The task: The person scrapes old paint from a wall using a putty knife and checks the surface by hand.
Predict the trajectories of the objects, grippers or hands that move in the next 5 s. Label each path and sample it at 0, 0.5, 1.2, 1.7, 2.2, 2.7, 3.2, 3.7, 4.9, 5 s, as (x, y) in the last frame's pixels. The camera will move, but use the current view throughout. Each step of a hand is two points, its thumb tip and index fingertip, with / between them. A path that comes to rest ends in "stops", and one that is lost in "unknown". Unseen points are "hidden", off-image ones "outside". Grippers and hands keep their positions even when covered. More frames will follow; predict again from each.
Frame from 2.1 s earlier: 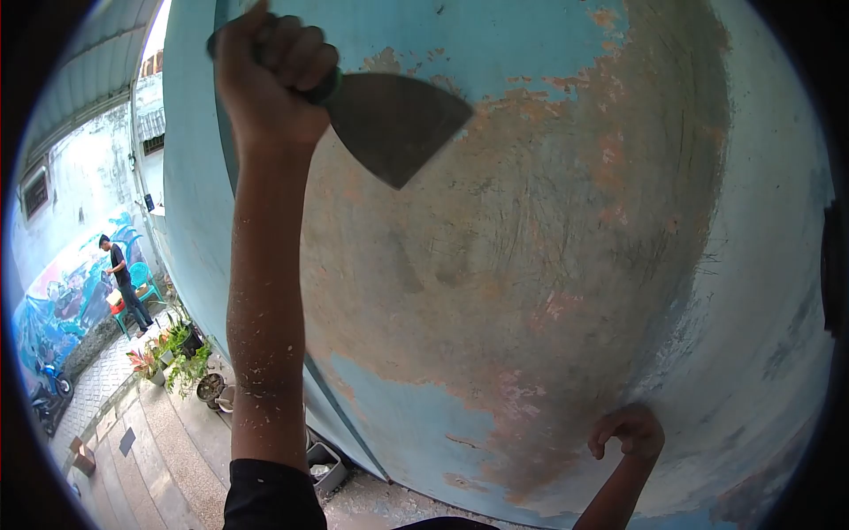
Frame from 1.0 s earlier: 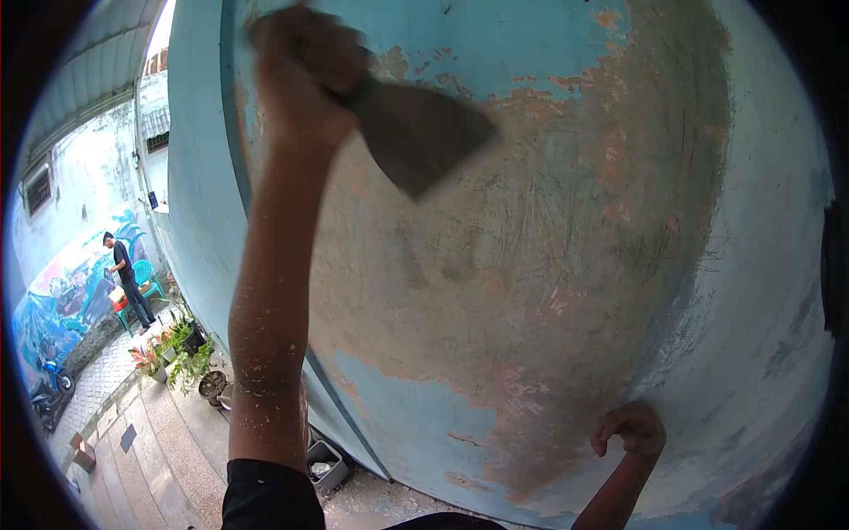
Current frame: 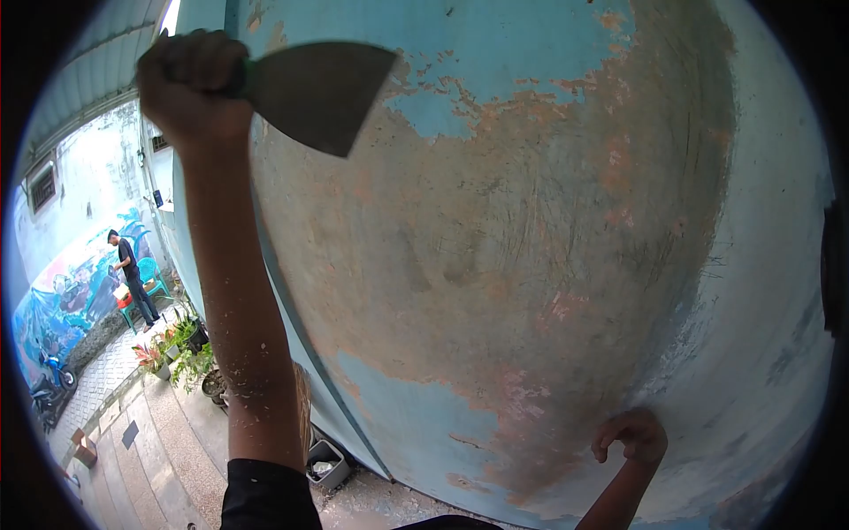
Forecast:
putty knife with black and green handle: (284, 87) (323, 81) (278, 90) (330, 106) (341, 122) (356, 97) (306, 93) (409, 156) (402, 144) (399, 144)
left hand: (180, 31)/(179, 75) (222, 13)/(212, 60) (170, 45)/(171, 82) (209, 41)/(209, 81) (229, 31)/(223, 76) (235, 20)/(235, 71) (186, 50)/(192, 87) (300, 38)/(295, 88) (281, 26)/(282, 77) (288, 26)/(281, 83)

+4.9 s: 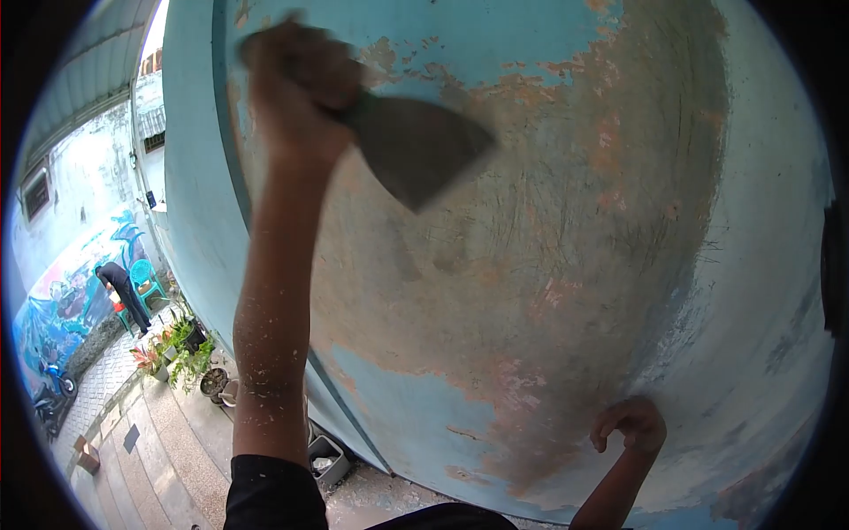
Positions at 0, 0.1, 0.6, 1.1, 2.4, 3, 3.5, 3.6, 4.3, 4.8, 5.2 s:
putty knife with black and green handle: (386, 130) (383, 129) (277, 83) (413, 328) (363, 136) (440, 114) (409, 131) (452, 108) (395, 129) (378, 104) (383, 111)
left hand: (264, 18)/(264, 68) (270, 17)/(263, 73) (172, 46)/(177, 86) (460, 328)/(416, 259) (384, 436)/(382, 431) (394, 441)/(391, 435) (398, 441)/(395, 433) (399, 439)/(396, 431) (392, 441)/(390, 432) (389, 450)/(389, 440) (393, 460)/(392, 450)
right hand: (629, 443)/(604, 432) (634, 442)/(605, 432) (635, 440)/(607, 430) (573, 443)/(582, 289) outside/(367, 4) unknown

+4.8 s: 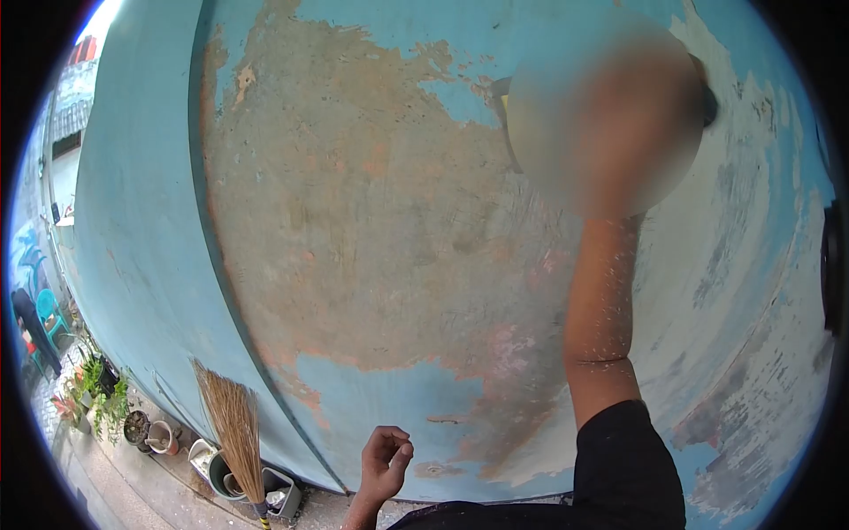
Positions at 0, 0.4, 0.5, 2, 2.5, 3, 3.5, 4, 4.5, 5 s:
putty knife with black and green handle: (578, 115) (566, 117) (552, 123) (623, 133) (645, 167) (640, 172) (622, 169) (598, 160) (626, 143) (620, 152)
left hand: (410, 445)/(404, 437) (419, 453)/(413, 444) (419, 455)/(413, 446) (434, 460)/(431, 456) (436, 463)/(433, 457) (433, 465)/(430, 458) (418, 468)/(416, 460) (408, 461)/(405, 452) (425, 454)/(424, 445) (424, 463)/(423, 453)
right hand: (700, 59)/(660, 97) (664, 50)/(641, 109) (643, 44)/(620, 102) (731, 94)/(702, 140) (735, 127)/(711, 160) (701, 117)/(672, 149) (730, 145)/(694, 168) (710, 128)/(673, 176) (707, 98)/(675, 148) (712, 113)/(682, 158)

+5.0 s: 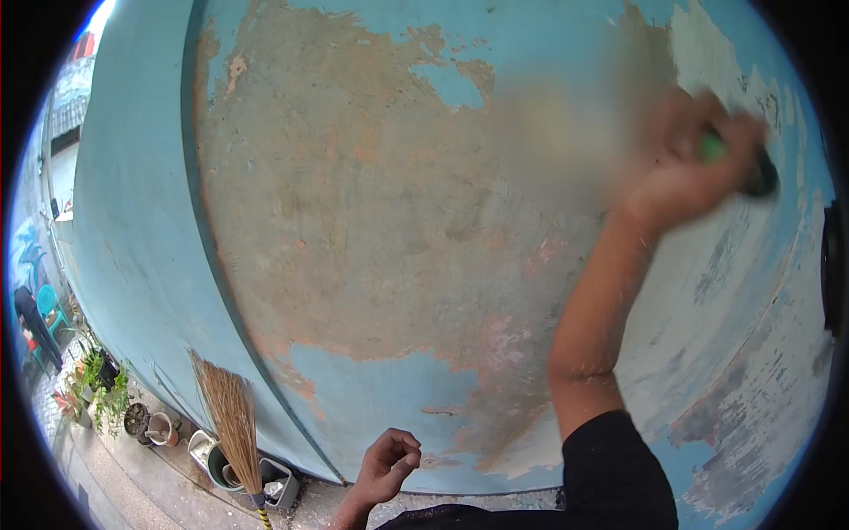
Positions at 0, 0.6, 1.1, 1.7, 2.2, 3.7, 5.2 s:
putty knife with black and green handle: (618, 135) (578, 139) (568, 142) (507, 138) (511, 137) (505, 114) (543, 132)
left hand: (416, 456)/(415, 445) (414, 446)/(411, 438) (407, 416)/(399, 400) (430, 261)/(384, 212) (446, 257)/(393, 206) (449, 265)/(399, 211) unknown
right hand: (717, 95)/(684, 144) (684, 114)/(656, 148) (699, 121)/(673, 140) (645, 70)/(612, 118) (630, 84)/(604, 123) (635, 37)/(608, 102) (660, 84)/(623, 144)

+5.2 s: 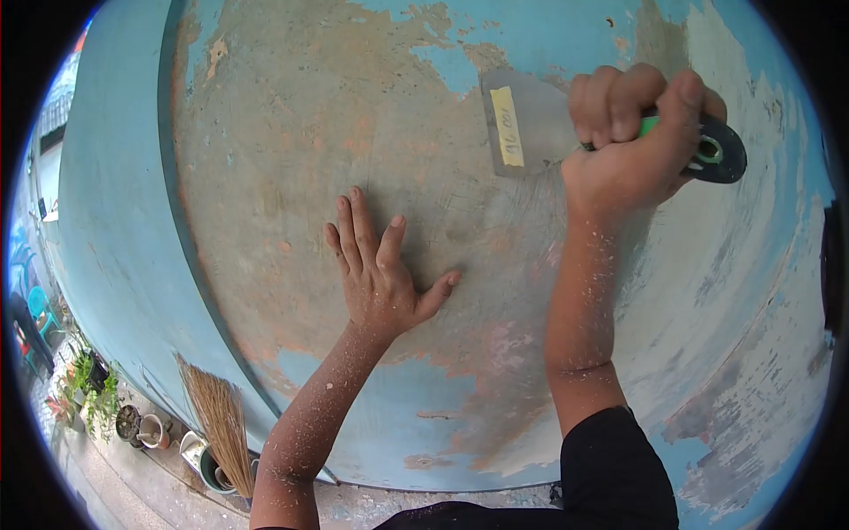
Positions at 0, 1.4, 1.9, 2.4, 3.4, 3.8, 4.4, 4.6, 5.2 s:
putty knife with black and green handle: (577, 127) (597, 131) (598, 125) (593, 123) (580, 112) (614, 112) (561, 97) (546, 94) (557, 86)
right hand: (715, 89)/(665, 149) (720, 87)/(682, 140) (732, 81)/(682, 133) (714, 62)/(667, 128) (723, 59)/(669, 114) (739, 73)/(700, 125) (666, 10)/(643, 88) (683, 28)/(656, 96) outside/(639, 75)

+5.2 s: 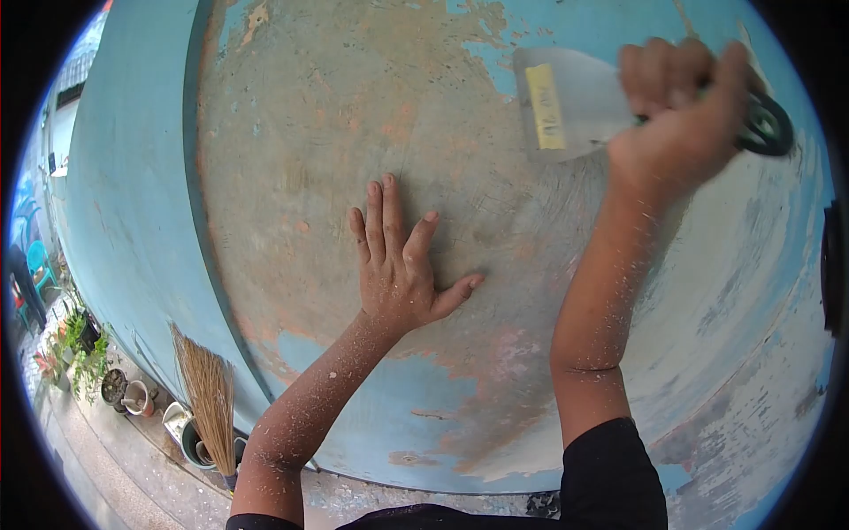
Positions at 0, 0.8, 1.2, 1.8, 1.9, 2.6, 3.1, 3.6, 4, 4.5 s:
putty knife with black and green handle: (618, 106) (619, 108) (605, 97) (650, 119) (593, 91) (549, 77) (593, 91) (571, 80) (590, 88) (630, 108)
right hand: (732, 48)/(695, 111) (648, 8)/(627, 77) (727, 57)/(700, 108) (692, 12)/(666, 67) (686, 22)/(663, 76) outside/(587, 48) (690, 29)/(660, 95) (683, 20)/(655, 71) (695, 19)/(670, 55) (767, 87)/(715, 130)

